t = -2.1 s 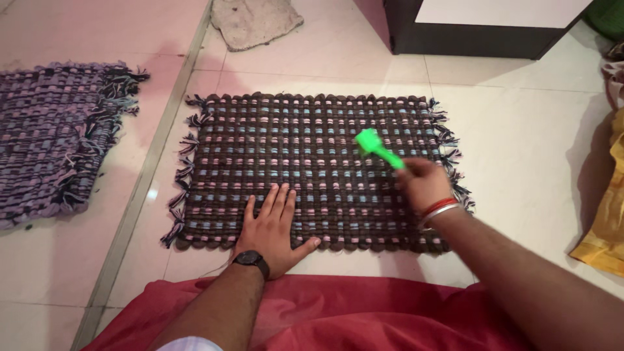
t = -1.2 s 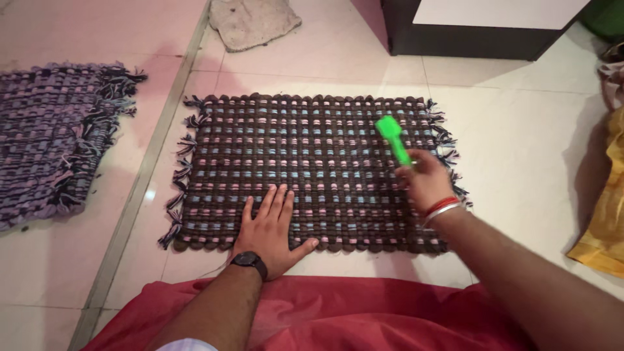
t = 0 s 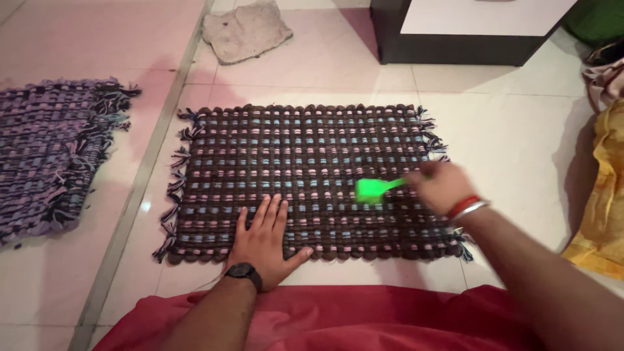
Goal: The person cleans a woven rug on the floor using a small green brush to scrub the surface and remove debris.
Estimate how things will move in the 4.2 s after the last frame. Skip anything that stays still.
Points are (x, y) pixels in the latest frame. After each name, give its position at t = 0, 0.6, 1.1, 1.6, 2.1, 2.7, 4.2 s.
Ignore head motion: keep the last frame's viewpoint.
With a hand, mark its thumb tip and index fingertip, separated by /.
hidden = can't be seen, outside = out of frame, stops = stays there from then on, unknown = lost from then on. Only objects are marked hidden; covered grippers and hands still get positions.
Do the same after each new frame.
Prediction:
small green brush: (387, 185) (405, 200) (437, 211) (417, 229) (398, 249) (393, 211) (343, 195)
right hand: (405, 176)/(418, 175) (414, 193)/(426, 190) (444, 219)/(455, 213) (432, 226)/(441, 232) (421, 247)/(419, 249) (417, 215)/(411, 210) (358, 205)/(359, 196)

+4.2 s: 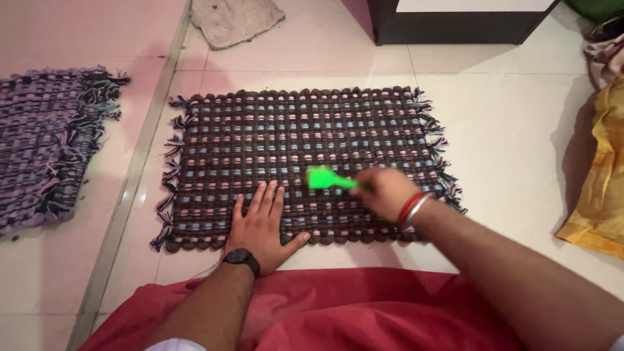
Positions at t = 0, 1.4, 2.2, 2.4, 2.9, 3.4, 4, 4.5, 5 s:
small green brush: (338, 180) (401, 128) (369, 125) (346, 120) (315, 122) (398, 114) (284, 141) (256, 110) (276, 136)
left hand: (308, 236)/(278, 187) (307, 239)/(276, 190) (302, 236)/(278, 195) (302, 237)/(276, 195) (302, 234)/(277, 195) (307, 237)/(276, 191) (281, 159)/(286, 174) (243, 119)/(241, 126) (265, 155)/(263, 160)
right hand: (354, 190)/(354, 181) (420, 145)/(413, 156) (388, 147)/(379, 150) (372, 137)/(369, 138) (332, 142)/(327, 146) (394, 129)/(391, 132) (323, 178)/(326, 173) (343, 180)/(350, 151) (344, 179)/(351, 150)

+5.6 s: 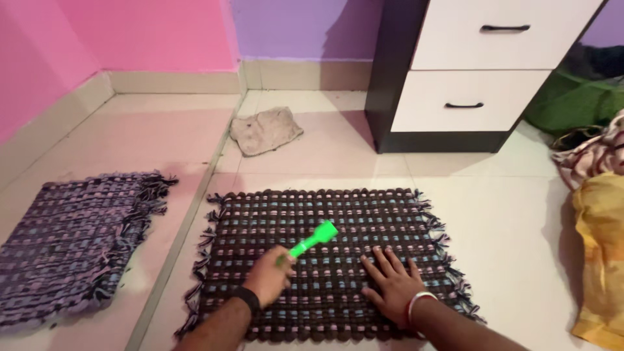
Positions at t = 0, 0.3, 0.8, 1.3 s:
small green brush: (307, 243) (263, 241) (323, 270) (303, 270)
left hand: (289, 258)/(291, 261) (245, 257)/(246, 257) (297, 274)/(295, 279) (275, 275)/(274, 277)

